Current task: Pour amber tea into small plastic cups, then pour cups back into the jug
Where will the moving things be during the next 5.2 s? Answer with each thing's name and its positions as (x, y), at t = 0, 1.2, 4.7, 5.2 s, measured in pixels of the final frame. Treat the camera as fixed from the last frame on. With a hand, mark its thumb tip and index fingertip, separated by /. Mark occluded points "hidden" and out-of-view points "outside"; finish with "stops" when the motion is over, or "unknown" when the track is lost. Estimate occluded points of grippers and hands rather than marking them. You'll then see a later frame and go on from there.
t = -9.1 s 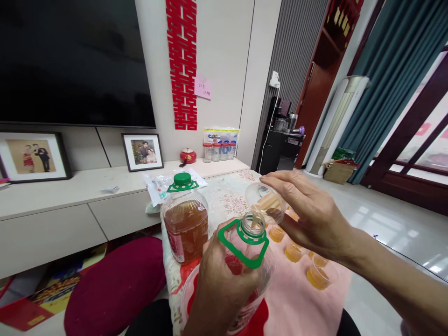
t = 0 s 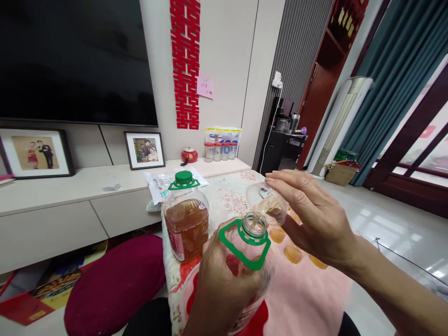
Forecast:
small clear plastic cup: (266, 203) (257, 203) hidden hidden
small clear plastic cup: (318, 261) (318, 261) (319, 255) (330, 262)
right hand: (276, 202)/(267, 185) (272, 211)/(254, 195) (319, 250)/(324, 247) (325, 252)/(329, 248)

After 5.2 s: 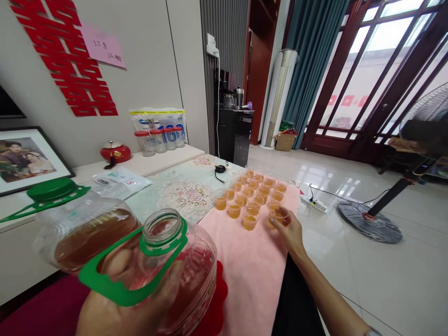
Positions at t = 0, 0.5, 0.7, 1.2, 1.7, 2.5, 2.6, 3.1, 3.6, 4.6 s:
small clear plastic cup: (277, 217) (247, 201) (222, 192) (191, 187) (183, 190) (178, 193) (177, 193) (175, 194) (171, 198) (145, 208)
right hand: (272, 212)/(275, 206) (237, 213)/(240, 189) (214, 207)/(213, 180) (192, 200)/(180, 172) (201, 194)/(174, 172) (198, 192)/(166, 173) (198, 192)/(165, 172) (191, 193)/(167, 170) (193, 186)/(165, 170) (180, 196)/(133, 187)

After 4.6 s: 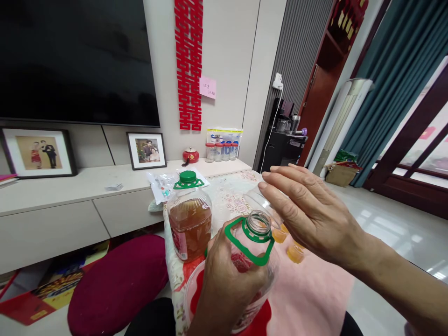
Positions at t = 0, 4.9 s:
small clear plastic cup: (295, 252) (309, 241)
right hand: (281, 204)/(262, 190) (296, 244)/(300, 230)

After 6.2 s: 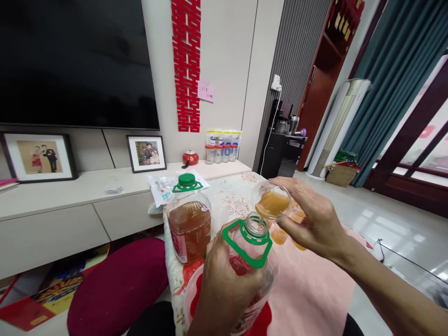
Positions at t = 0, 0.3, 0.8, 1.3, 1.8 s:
right hand: (281, 210)/(269, 191) (283, 208)/(269, 188) (278, 207)/(270, 183) (278, 203)/(269, 183) (277, 202)/(264, 187)

